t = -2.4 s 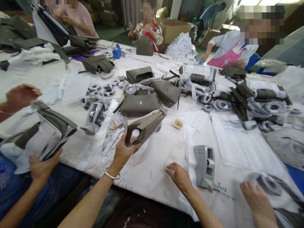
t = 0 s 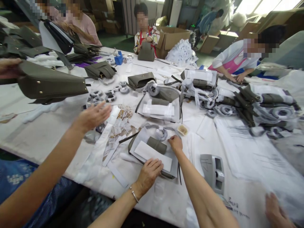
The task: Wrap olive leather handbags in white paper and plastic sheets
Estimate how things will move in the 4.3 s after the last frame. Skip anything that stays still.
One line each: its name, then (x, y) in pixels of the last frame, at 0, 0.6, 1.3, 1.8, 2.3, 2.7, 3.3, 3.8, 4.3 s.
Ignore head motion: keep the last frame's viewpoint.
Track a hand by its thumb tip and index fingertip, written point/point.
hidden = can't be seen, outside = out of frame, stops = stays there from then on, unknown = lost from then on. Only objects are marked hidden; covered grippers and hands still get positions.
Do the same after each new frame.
translucent white wrapping strip: (160, 191) (160, 191) (165, 170) (166, 170) (162, 179) (162, 181) (165, 177) (167, 167) (167, 162)
left hand: (160, 171)/(164, 166) (161, 170)/(164, 167) (160, 170)/(165, 161) (162, 172)/(166, 170) (162, 173)/(166, 171) (163, 172)/(167, 171) (162, 173)/(167, 173) (164, 173)/(164, 174) (162, 169)/(164, 161)
right hand: (169, 138)/(171, 136) (170, 137)/(172, 139) (168, 173)/(165, 172) (173, 163)/(173, 163) (187, 157)/(188, 154) (160, 200)/(164, 199) (163, 183)/(165, 189) (173, 172)/(172, 173) (167, 164)/(165, 165)

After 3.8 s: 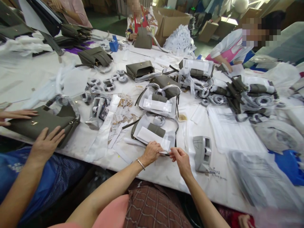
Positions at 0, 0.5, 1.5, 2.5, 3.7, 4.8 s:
left hand: (163, 152)/(163, 153) (162, 149)/(163, 142) (163, 156)/(166, 150) stops
right hand: (171, 149)/(170, 150) (165, 144)/(164, 146) (164, 143)/(165, 145) (216, 164)/(213, 164) (201, 179)/(203, 185) (164, 146)/(165, 147)

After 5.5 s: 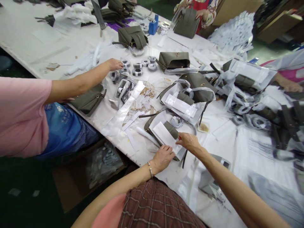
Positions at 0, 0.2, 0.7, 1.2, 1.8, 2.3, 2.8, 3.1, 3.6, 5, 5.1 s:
olive leather handbag with white wrapping: (167, 134) (167, 134) (168, 134) (172, 143) (171, 145) (172, 144) (172, 144) (173, 142) (174, 140) (171, 143) (171, 143)
translucent white wrapping strip: (178, 148) (176, 148) (180, 152) (184, 155) (184, 155) (184, 155) (184, 155) (187, 154) (188, 152) hidden hidden
translucent white wrapping strip: hidden hidden hidden hidden (150, 157) (150, 148) (150, 147) (150, 149) (153, 153) (150, 151) (150, 151)
left hand: (172, 156)/(173, 155) (172, 155)/(172, 155) (156, 127)/(157, 123) (149, 140)/(150, 136) (146, 163)/(149, 155) (150, 150)/(150, 147) (152, 149)/(149, 147) (148, 152)/(146, 146) (152, 149)/(151, 150) (166, 135)/(167, 128) (166, 135)/(167, 128)
right hand: (178, 141)/(180, 139) (175, 144)/(177, 142) (172, 141)/(172, 140) (157, 150)/(158, 139) (159, 151)/(158, 138) (158, 151)/(158, 139) (159, 150)/(157, 139) (163, 148)/(162, 138) (164, 144)/(164, 136) (170, 128)/(170, 129) (169, 127)/(168, 127)

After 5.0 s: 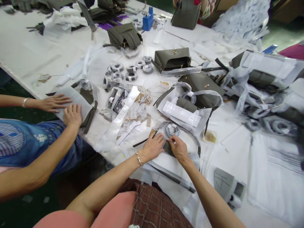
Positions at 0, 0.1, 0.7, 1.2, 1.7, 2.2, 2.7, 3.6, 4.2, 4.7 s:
translucent white wrapping strip: (148, 167) (148, 167) (148, 167) (148, 167) (147, 174) (148, 171) (148, 174) (157, 156) (157, 155) (158, 152)
left hand: (165, 149)/(166, 141) (165, 150)/(166, 140) (159, 139)/(161, 137) (155, 139)/(158, 138) (141, 181)/(140, 179) (150, 177)/(147, 176) (155, 187)/(155, 191) (153, 169)/(154, 166) (149, 168)/(151, 164) (151, 163)/(155, 159)
right hand: (170, 140)/(170, 142) (168, 139)/(168, 139) (163, 139)/(161, 137) (158, 157)/(156, 155) (157, 158)/(155, 155) (157, 158)/(157, 156) (158, 157)/(156, 156) (158, 157)/(156, 155) (154, 163)/(153, 159) (154, 164)/(153, 161)

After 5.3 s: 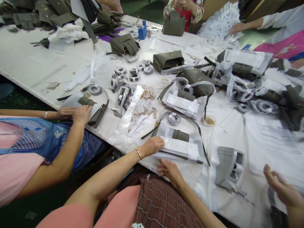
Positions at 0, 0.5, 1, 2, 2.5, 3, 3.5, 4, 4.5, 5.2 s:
right hand: (162, 159)/(160, 162) (163, 158)/(163, 160) (162, 162)/(159, 162) (162, 159)/(162, 163) (165, 148)/(164, 150) (166, 146)/(165, 148) (166, 146)/(165, 148) (169, 144)/(168, 142) (168, 147)/(169, 149) (220, 161)/(219, 162)

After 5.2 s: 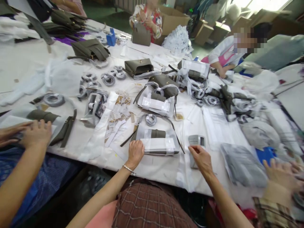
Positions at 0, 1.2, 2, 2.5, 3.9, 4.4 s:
right hand: (190, 148)/(190, 149) (207, 175)/(207, 177) (151, 152)/(152, 153) (147, 148)/(148, 148) (144, 145)/(145, 144) (146, 135)/(147, 134)

